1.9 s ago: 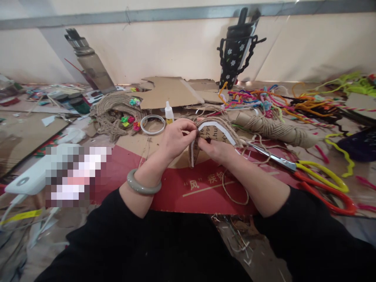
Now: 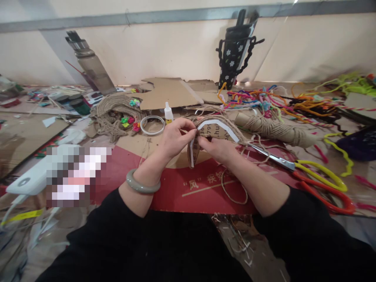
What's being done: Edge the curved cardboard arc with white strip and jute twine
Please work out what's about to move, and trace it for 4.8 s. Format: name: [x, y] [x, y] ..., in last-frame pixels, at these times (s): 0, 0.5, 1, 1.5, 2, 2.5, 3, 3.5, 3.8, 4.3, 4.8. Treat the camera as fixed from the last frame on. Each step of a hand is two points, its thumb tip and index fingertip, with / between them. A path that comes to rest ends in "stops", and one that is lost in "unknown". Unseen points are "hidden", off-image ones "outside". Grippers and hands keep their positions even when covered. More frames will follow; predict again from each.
curved cardboard arc with white tape and twine edging: [206, 127] [206, 127] [206, 127] [206, 128] [207, 127] [200, 129] [194, 152] [192, 159] [193, 161] [192, 165] [192, 139]
left hand: [195, 131]/[195, 131] [196, 130]/[195, 132] [195, 130]/[195, 132] [194, 131]/[195, 133] [196, 128]/[195, 126] [198, 129]/[198, 128] [192, 116]/[194, 117] [198, 123]/[196, 129] [202, 127]/[199, 133] [204, 130]/[199, 136] [172, 107]/[172, 111]

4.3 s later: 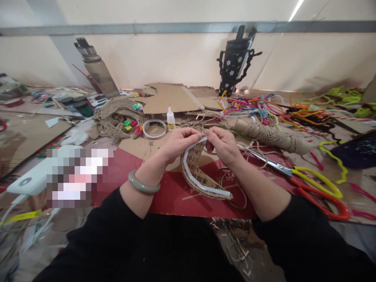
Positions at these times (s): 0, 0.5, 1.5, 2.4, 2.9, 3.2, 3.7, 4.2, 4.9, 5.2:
curved cardboard arc with white tape and twine edging: [193, 168] [193, 143] [196, 169] [197, 159] stops
left hand: [205, 135]/[200, 140] [175, 112]/[175, 116] [198, 126]/[201, 131] [198, 126]/[194, 127] [197, 124]/[192, 127] [195, 125]/[192, 128] stops
right hand: [205, 128]/[209, 144] [197, 144]/[197, 128] [193, 149]/[189, 139] [194, 142]/[193, 138] [192, 143]/[195, 137] [192, 144]/[195, 137] [192, 144]/[193, 137] [192, 145]/[192, 138] [194, 144]/[188, 140] [194, 144]/[186, 141]

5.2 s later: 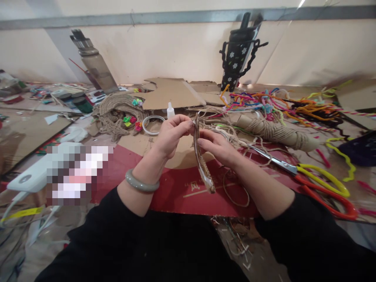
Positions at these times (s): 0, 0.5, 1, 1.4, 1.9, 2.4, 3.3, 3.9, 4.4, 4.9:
curved cardboard arc with white tape and twine edging: [200, 157] [203, 159] [210, 161] [212, 160] [202, 158] [198, 152] [195, 149] [195, 148] stops
left hand: [194, 122]/[191, 126] [194, 123]/[191, 126] [194, 124]/[192, 127] [195, 124]/[192, 127] [195, 121]/[191, 125] [199, 126]/[195, 125] [202, 131]/[197, 133] [202, 129]/[197, 131] stops
right hand: [195, 140]/[187, 137] [196, 140]/[187, 138] [199, 137]/[197, 148] [202, 142]/[203, 148] [202, 137]/[203, 143] [203, 135]/[199, 136] [201, 132]/[201, 132] [208, 126]/[209, 125] [207, 132]/[202, 133] [205, 134]/[200, 135]

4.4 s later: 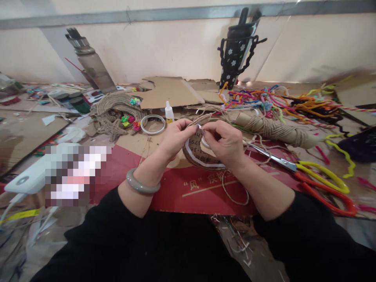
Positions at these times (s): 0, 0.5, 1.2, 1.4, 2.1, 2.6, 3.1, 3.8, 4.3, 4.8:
curved cardboard arc with white tape and twine edging: [193, 146] [194, 145] [193, 149] [194, 149] [194, 152] [199, 158] [194, 152] [195, 149] [194, 147] [194, 145]
right hand: [205, 131]/[200, 132] [204, 132]/[198, 133] [205, 124]/[211, 130] [204, 125]/[209, 132] [211, 118]/[210, 134] [215, 117]/[211, 133] [202, 128]/[203, 131] [199, 129]/[203, 130] [197, 136]/[201, 129] [201, 132]/[203, 128]

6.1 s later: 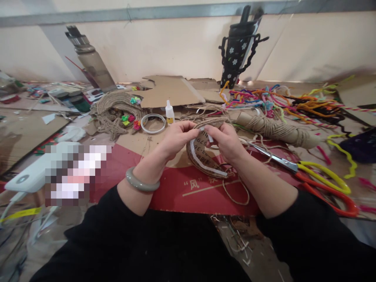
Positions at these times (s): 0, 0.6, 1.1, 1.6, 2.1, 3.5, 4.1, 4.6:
curved cardboard arc with white tape and twine edging: [197, 144] [198, 143] [198, 142] [197, 141] [198, 139] [199, 138] stops

